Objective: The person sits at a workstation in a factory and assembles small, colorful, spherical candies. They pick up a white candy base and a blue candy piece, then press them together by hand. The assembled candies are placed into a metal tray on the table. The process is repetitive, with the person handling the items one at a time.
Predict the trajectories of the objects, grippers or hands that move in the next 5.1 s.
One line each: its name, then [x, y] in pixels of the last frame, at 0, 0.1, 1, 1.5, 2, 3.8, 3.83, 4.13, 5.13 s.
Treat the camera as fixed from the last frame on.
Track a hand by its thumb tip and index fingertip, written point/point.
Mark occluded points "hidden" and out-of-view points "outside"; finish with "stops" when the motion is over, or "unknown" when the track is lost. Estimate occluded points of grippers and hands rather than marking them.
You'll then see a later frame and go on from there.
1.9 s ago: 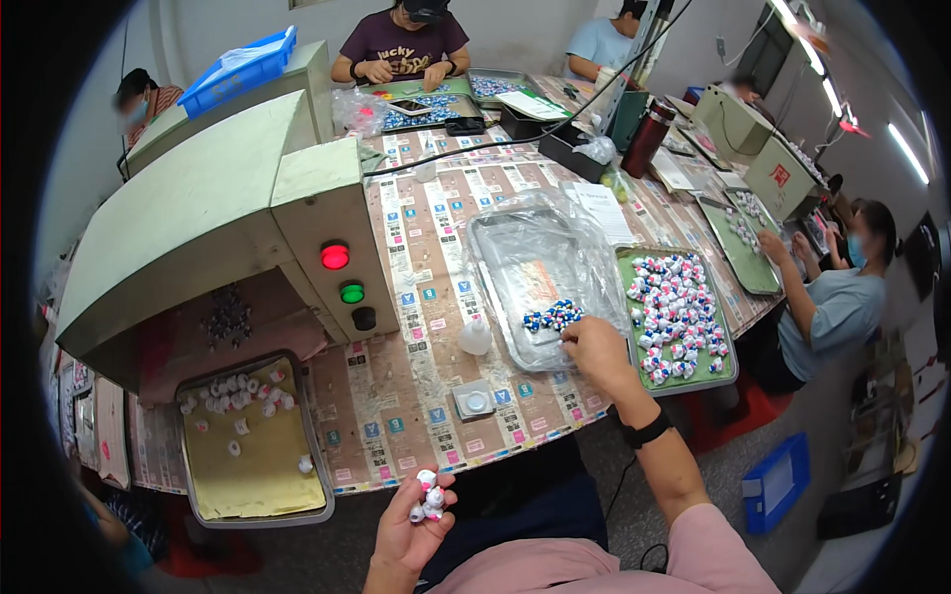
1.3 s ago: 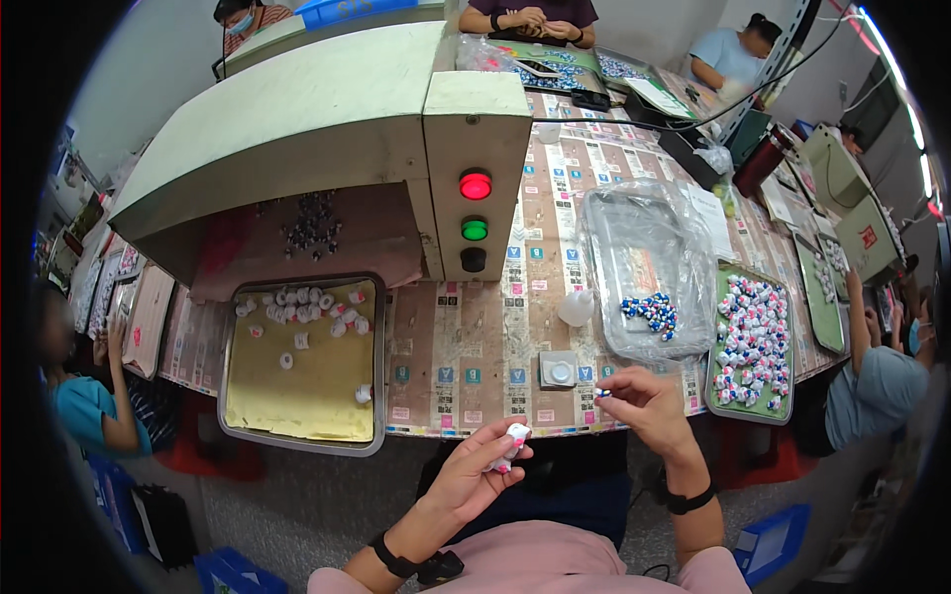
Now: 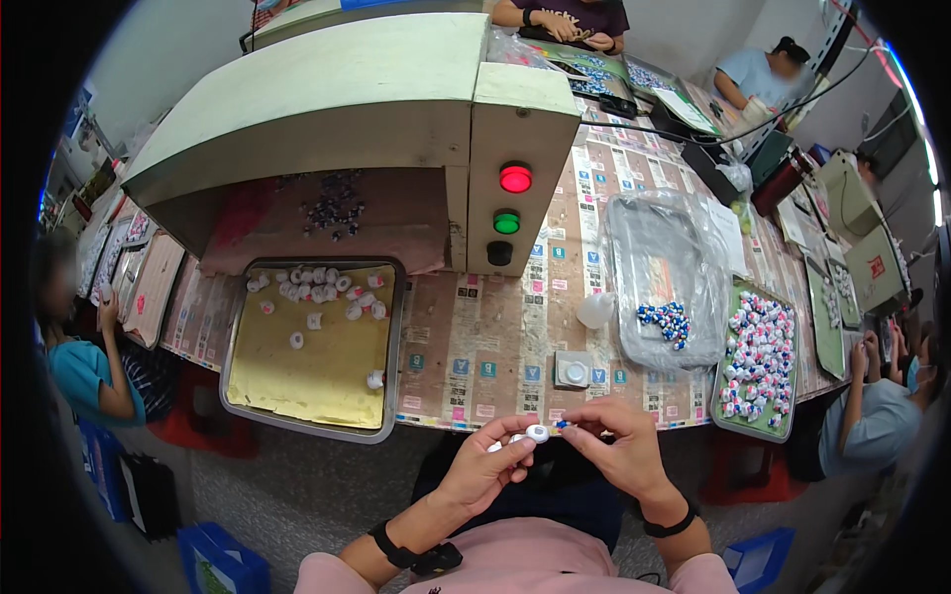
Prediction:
handful of white candy bases: [516, 440] [518, 441] [500, 444] [502, 447] [490, 452] [513, 438] [513, 438] [516, 438] [517, 449]
small blue candy piece: [562, 425] [559, 432] [610, 416] [750, 394] hidden hidden hidden hidden hidden
small blue candy piece: hidden hidden hidden hidden [670, 346] [581, 373] [581, 373] [581, 379] [551, 448]
left hand: [528, 441]/[535, 424] [532, 443]/[538, 426] [510, 436]/[520, 421] [492, 431]/[508, 427] [486, 436]/[502, 428] [515, 440]/[528, 421] [515, 440]/[528, 422] [519, 440]/[529, 422] [540, 453]/[541, 437]
right hand: [570, 430]/[569, 415] [567, 438]/[566, 422] [625, 422]/[624, 409] [747, 392]/[751, 386] [678, 349]/[675, 342] [586, 376]/[588, 368] [585, 375]/[587, 368] [587, 386]/[588, 377] [557, 457]/[556, 445]

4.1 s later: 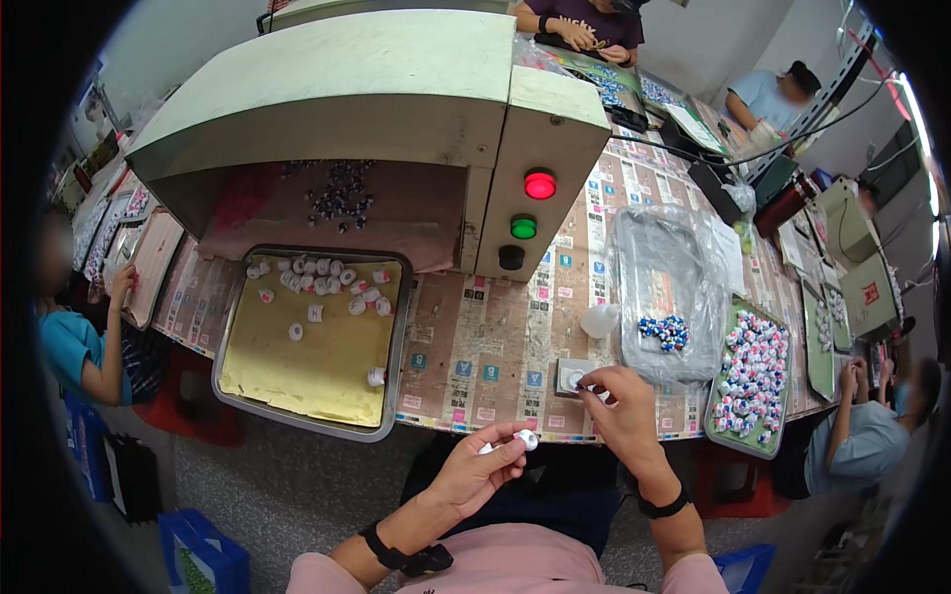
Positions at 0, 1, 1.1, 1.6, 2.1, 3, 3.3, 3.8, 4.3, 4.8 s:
small blue candy piece: [581, 386] [550, 453] [555, 452] [761, 434] hidden hidden hidden hidden hidden hidden
small blue candy piece: hidden hidden hidden hidden hidden [626, 398] [600, 401] [593, 388] [578, 378] [570, 402]
left hand: [518, 444]/[528, 427] [538, 458]/[539, 443] [534, 456]/[539, 435] [501, 451]/[514, 436] [506, 448]/[519, 431] [516, 443]/[529, 422] [518, 443]/[532, 420] [519, 451]/[530, 423] [517, 448]/[526, 426] [522, 442]/[530, 422]
right hand: [586, 393]/[588, 385] [555, 463]/[555, 450] [569, 461]/[568, 445] [758, 437]/[764, 432] [715, 390]/[717, 381] [630, 402]/[628, 387] [605, 408]/[602, 394] [599, 394]/[596, 381] [585, 384]/[584, 375] [578, 411]/[578, 397]

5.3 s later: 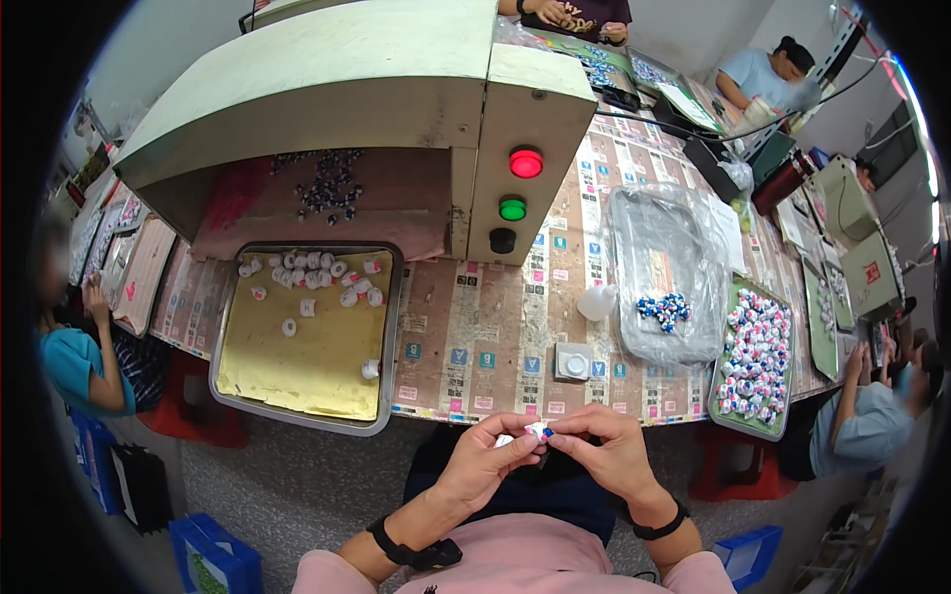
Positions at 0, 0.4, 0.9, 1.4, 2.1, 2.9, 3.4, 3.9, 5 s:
handful of white candy bases: [520, 435] [526, 441] [501, 439] [508, 439] [511, 429] [516, 431] [538, 430] [540, 440] hidden
small blue candy piece: [548, 432] [553, 439] [766, 424] hidden hidden hidden hidden hidden hidden
small blue candy piece: hidden hidden hidden hidden [636, 372] [581, 364] [556, 430] [551, 444] hidden
left hand: [530, 438]/[535, 422] [533, 446]/[537, 427] [503, 439]/[511, 427] [501, 430]/[514, 422] [502, 429]/[516, 416] [508, 434]/[519, 418] [527, 434]/[537, 418] [535, 446]/[539, 428] [309, 358]/[270, 308]
right hand: [557, 439]/[554, 425] [565, 445]/[561, 432] [763, 421]/[769, 418] [705, 360]/[707, 350] [639, 379]/[638, 366] [590, 369]/[589, 360] [564, 438]/[564, 424] [559, 452]/[561, 440] [728, 384]/[729, 378]

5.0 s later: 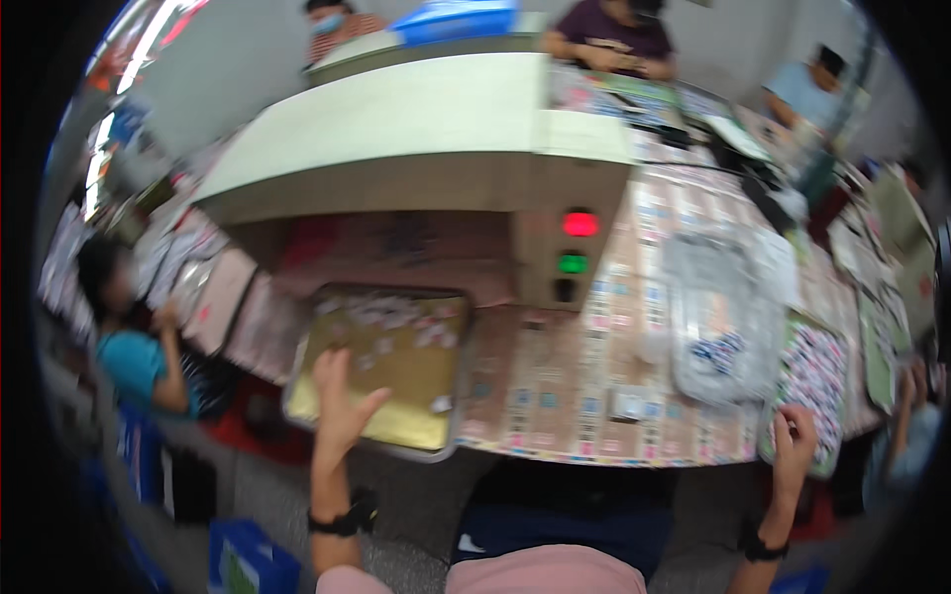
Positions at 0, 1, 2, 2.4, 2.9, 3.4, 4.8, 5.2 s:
small translucent glue bottle: [651, 346] [651, 346] [671, 433] [668, 428] [669, 428] [678, 387] [631, 308] [631, 308]
handful of white candy bases: hidden hidden [397, 369] [399, 378] [400, 389] [379, 384] [397, 411] [540, 469]
left hand: [380, 393]/[345, 347] [390, 359]/[376, 311] [394, 381]/[405, 355] [404, 388]/[407, 363] [408, 394]/[409, 372] [398, 380]/[393, 360] [392, 384]/[413, 376] [549, 447]/[565, 433]
right hand: [779, 422]/[780, 415] [659, 372]/[676, 336] [656, 439]/[676, 417] [653, 433]/[672, 413] [656, 435]/[672, 414] [661, 396]/[677, 376] [720, 359]/[722, 354] [725, 374]/[727, 362]

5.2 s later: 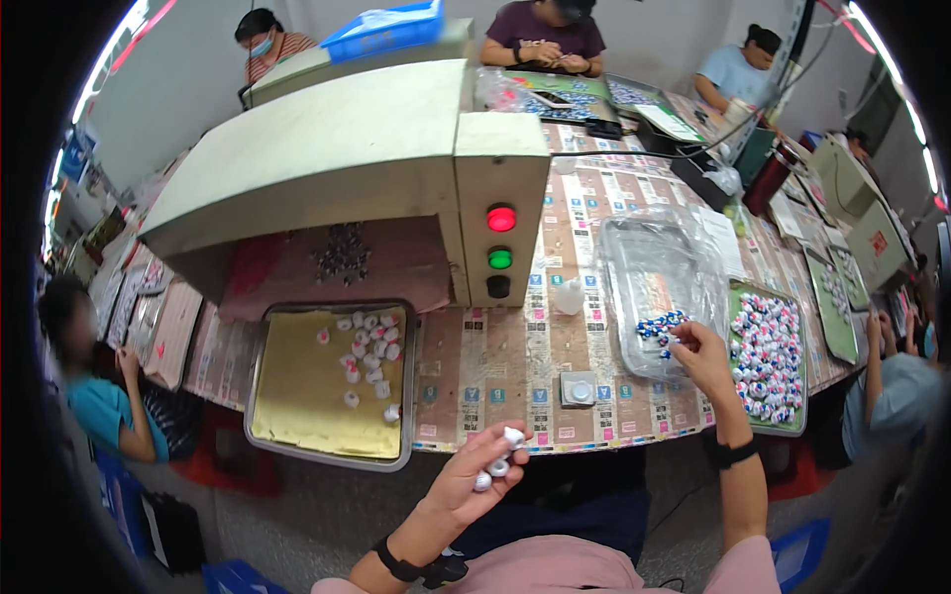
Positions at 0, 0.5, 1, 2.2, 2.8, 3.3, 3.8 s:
handful of white candy bases: [498, 462] [514, 460] [514, 462] [527, 466] [509, 471] [485, 465] [490, 464]
small blue candy piece: [672, 342] [601, 405] [595, 394] [557, 450] [623, 420] [755, 415] hidden
left hand: [502, 439]/[517, 424] [516, 440]/[527, 428] [522, 454]/[528, 439] [540, 462]/[545, 442] [517, 451]/[533, 432] [486, 444]/[501, 433] [484, 449]/[497, 436]
right hand: [673, 349]/[674, 338] [613, 411]/[607, 399] [602, 399]/[600, 389] [566, 455]/[564, 444] [636, 424]/[634, 416] [754, 417]/[759, 413] [676, 361]/[678, 353]

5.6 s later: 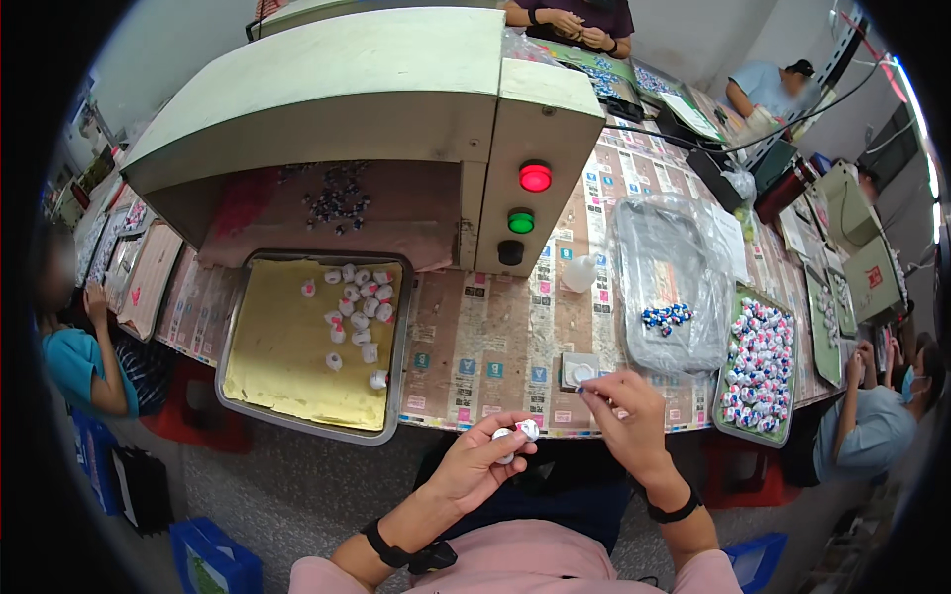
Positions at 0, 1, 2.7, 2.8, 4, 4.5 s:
handful of white candy bases: [514, 438] [524, 441] [492, 446] [492, 444] [522, 439] [531, 443]
small blue candy piece: [580, 388] [551, 436] hidden hidden hidden hidden
small blue candy piece: hidden hidden [665, 332] [661, 334] [586, 377] [555, 442]
left hand: [518, 436]/[525, 418] [530, 449]/[535, 425] [483, 440]/[501, 427] [483, 440]/[501, 426] [515, 441]/[525, 426] [531, 448]/[537, 429]
right hand: [589, 396]/[588, 385] [561, 441]/[558, 430] [664, 338]/[668, 328] [662, 341]/[666, 332] [593, 386]/[593, 376] [562, 449]/[560, 436]

